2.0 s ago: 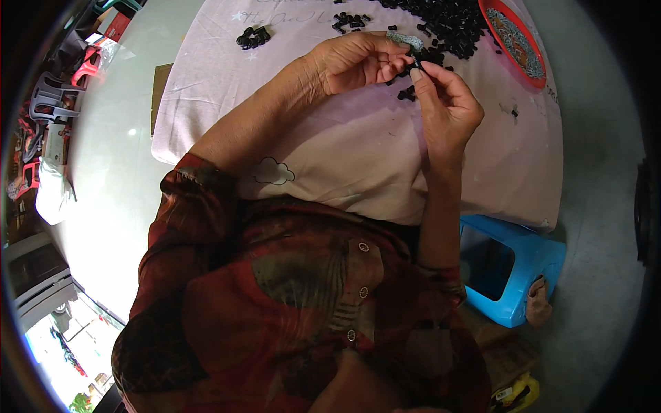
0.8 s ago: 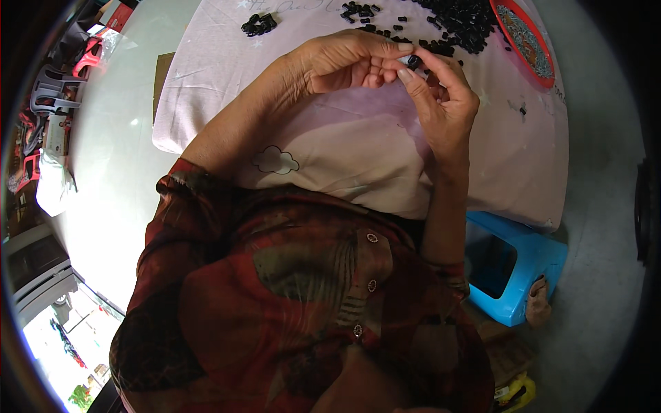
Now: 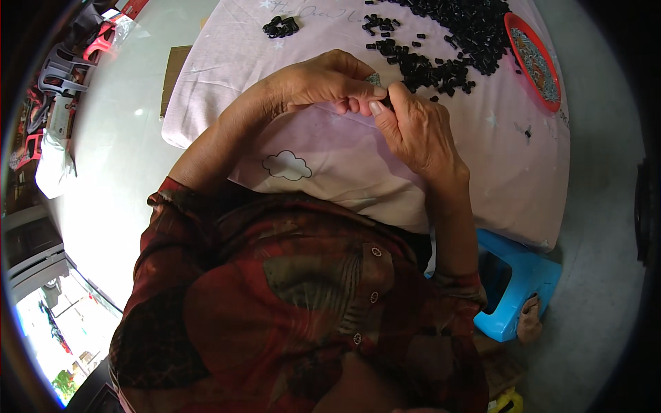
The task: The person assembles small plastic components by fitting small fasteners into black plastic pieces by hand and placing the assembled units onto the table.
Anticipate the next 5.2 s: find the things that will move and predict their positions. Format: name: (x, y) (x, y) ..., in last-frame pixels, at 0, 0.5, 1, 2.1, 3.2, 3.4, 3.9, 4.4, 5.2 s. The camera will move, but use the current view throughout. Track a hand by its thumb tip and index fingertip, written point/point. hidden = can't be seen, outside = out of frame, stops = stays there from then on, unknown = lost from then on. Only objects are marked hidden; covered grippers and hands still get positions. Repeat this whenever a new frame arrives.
small black plastic piece: (386, 101) (372, 104) hidden hidden hidden hidden hidden hidden hidden
small black plastic piece: hidden hidden hidden hidden (427, 54) (427, 57) (423, 57) (427, 57) (436, 66)
small metal fastener: hidden hidden hidden hidden hidden hidden hidden (478, 77) (443, 71)
left hand: (385, 95)/(371, 105) (370, 94)/(359, 105) (307, 20)/(309, 7) (407, 47)/(407, 46) (419, 47)/(427, 55) (420, 52)/(427, 60) (415, 51)/(422, 57) (420, 50)/(427, 58) (428, 58)/(429, 61)
right hand: (374, 102)/(396, 105) (360, 104)/(375, 98) (458, 97)/(463, 95) (464, 96)/(465, 83) (455, 70)/(456, 65) (510, 103)/(512, 99) (511, 114)/(518, 112) (480, 83)/(481, 73) (440, 72)/(449, 63)

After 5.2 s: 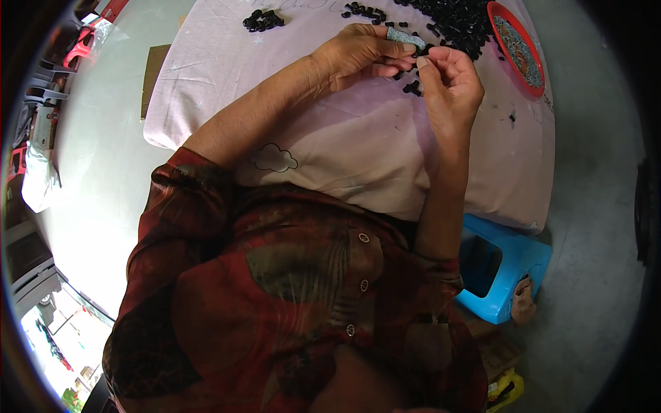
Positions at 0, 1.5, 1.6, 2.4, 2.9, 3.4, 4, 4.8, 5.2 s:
small black plastic piece: (417, 53) (422, 66) (420, 68) (395, 72) (437, 58) (441, 66) (429, 63) (411, 58) (412, 59)
left hand: (408, 45)/(410, 48) (411, 70)/(413, 65) (412, 71)/(416, 65) (389, 73)/(388, 69) (365, 25)/(372, 18) (367, 35)/(374, 28) (377, 41)/(380, 36) (395, 38)/(399, 51) (397, 40)/(399, 51)
right hand: (422, 58)/(430, 49) (435, 74)/(431, 65) (432, 73)/(430, 62) (401, 75)/(406, 67) (442, 64)/(434, 51) (440, 71)/(442, 62) (430, 69)/(431, 58) (414, 63)/(417, 57) (415, 65)/(419, 60)

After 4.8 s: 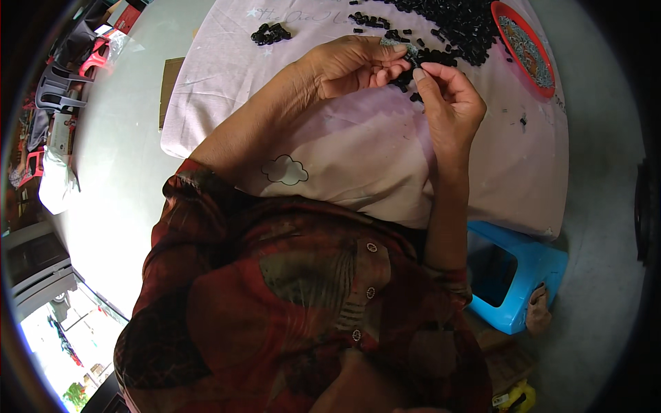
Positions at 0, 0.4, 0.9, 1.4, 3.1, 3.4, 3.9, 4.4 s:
small black plastic piece: (417, 66) (419, 67) (421, 64) (406, 68) (370, 110) (362, 113) (367, 109) hidden
left hand: (401, 46)/(406, 59) (403, 48)/(405, 60) (398, 49)/(397, 57) (400, 59)/(398, 61) (371, 102)/(360, 113) (367, 108)/(359, 119) (370, 102)/(359, 118) (287, 29)/(289, 23)
right hand: (420, 71)/(424, 65) (422, 73)/(425, 68) (425, 69)/(426, 57) (409, 75)/(410, 63) (355, 115)/(377, 109) (350, 119)/(369, 114) (354, 112)/(368, 109) (475, 85)/(479, 87)

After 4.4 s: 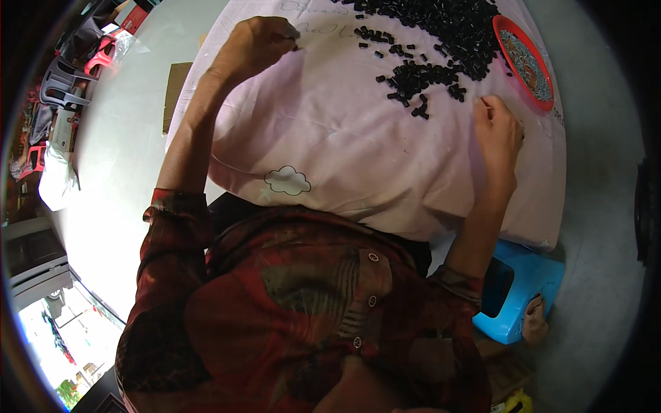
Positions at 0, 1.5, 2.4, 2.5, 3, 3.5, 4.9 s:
small black plastic piece: hidden (409, 65) (419, 82) (419, 83) (417, 85) (420, 76) (416, 86)
left hand: (293, 40)/(295, 35) (401, 62)/(407, 63) (414, 79)/(419, 78) (412, 79)/(417, 78) (410, 79)/(414, 83) (408, 68)/(414, 75) (406, 85)/(413, 83)
right hand: (474, 100)/(478, 102) (517, 125)/(516, 117) (435, 85)/(439, 72) (434, 85)/(438, 72) (431, 86)/(438, 74) (427, 84)/(438, 76) (422, 87)/(430, 84)

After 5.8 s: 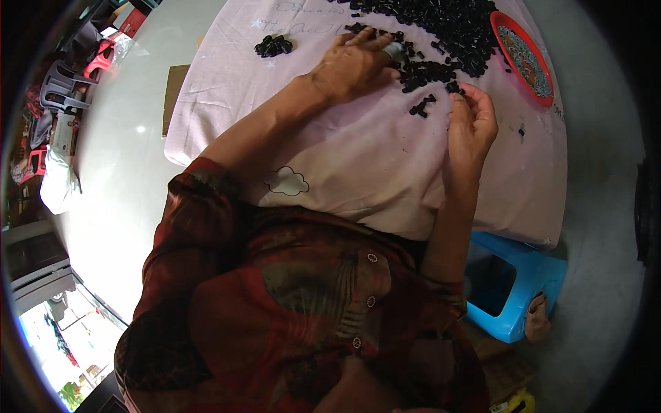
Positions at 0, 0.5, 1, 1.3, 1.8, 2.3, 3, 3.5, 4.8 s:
small black plastic piece: (461, 92) (452, 90) (449, 88) (451, 88) (451, 85) (441, 80) (422, 81) (413, 93) (388, 109)
small black plastic cap: hidden hidden hidden hidden hidden (424, 79) (422, 81) (412, 93) hidden
left hand: (397, 78)/(398, 55) (404, 99)/(406, 84) (401, 33)/(395, 25) (405, 39)/(399, 35) (401, 38)/(398, 31) (418, 78)/(423, 74) (411, 81)/(413, 78) (405, 91)/(404, 83) (384, 102)/(390, 97)
right hand: (459, 95)/(459, 87) (452, 95)/(454, 92) (448, 94)/(450, 90) (450, 94)/(454, 86) (452, 92)/(455, 84) (445, 87)/(447, 77) (407, 94)/(427, 70) (391, 98)/(417, 87) (373, 109)/(397, 112)

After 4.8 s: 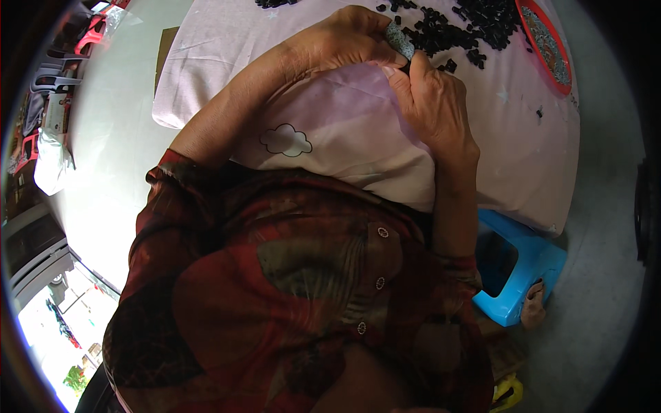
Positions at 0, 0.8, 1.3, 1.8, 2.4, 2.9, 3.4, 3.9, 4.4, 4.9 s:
left hand: (402, 60)/(409, 56) (395, 59)/(384, 48) (393, 58)/(379, 48) (389, 62)/(382, 49) outside (426, 65)/(422, 54) (413, 28)/(416, 26) (422, 27)/(424, 31) (419, 20)/(425, 28) (423, 25)/(426, 29)
right hand: (390, 67)/(414, 73) (392, 65)/(410, 61) (387, 67)/(406, 57) (383, 68)/(400, 67) (468, 62)/(477, 58) (504, 86)/(507, 80) (532, 105)/(534, 102) (520, 95)/(527, 94) (510, 70)/(513, 66) (443, 42)/(443, 32)

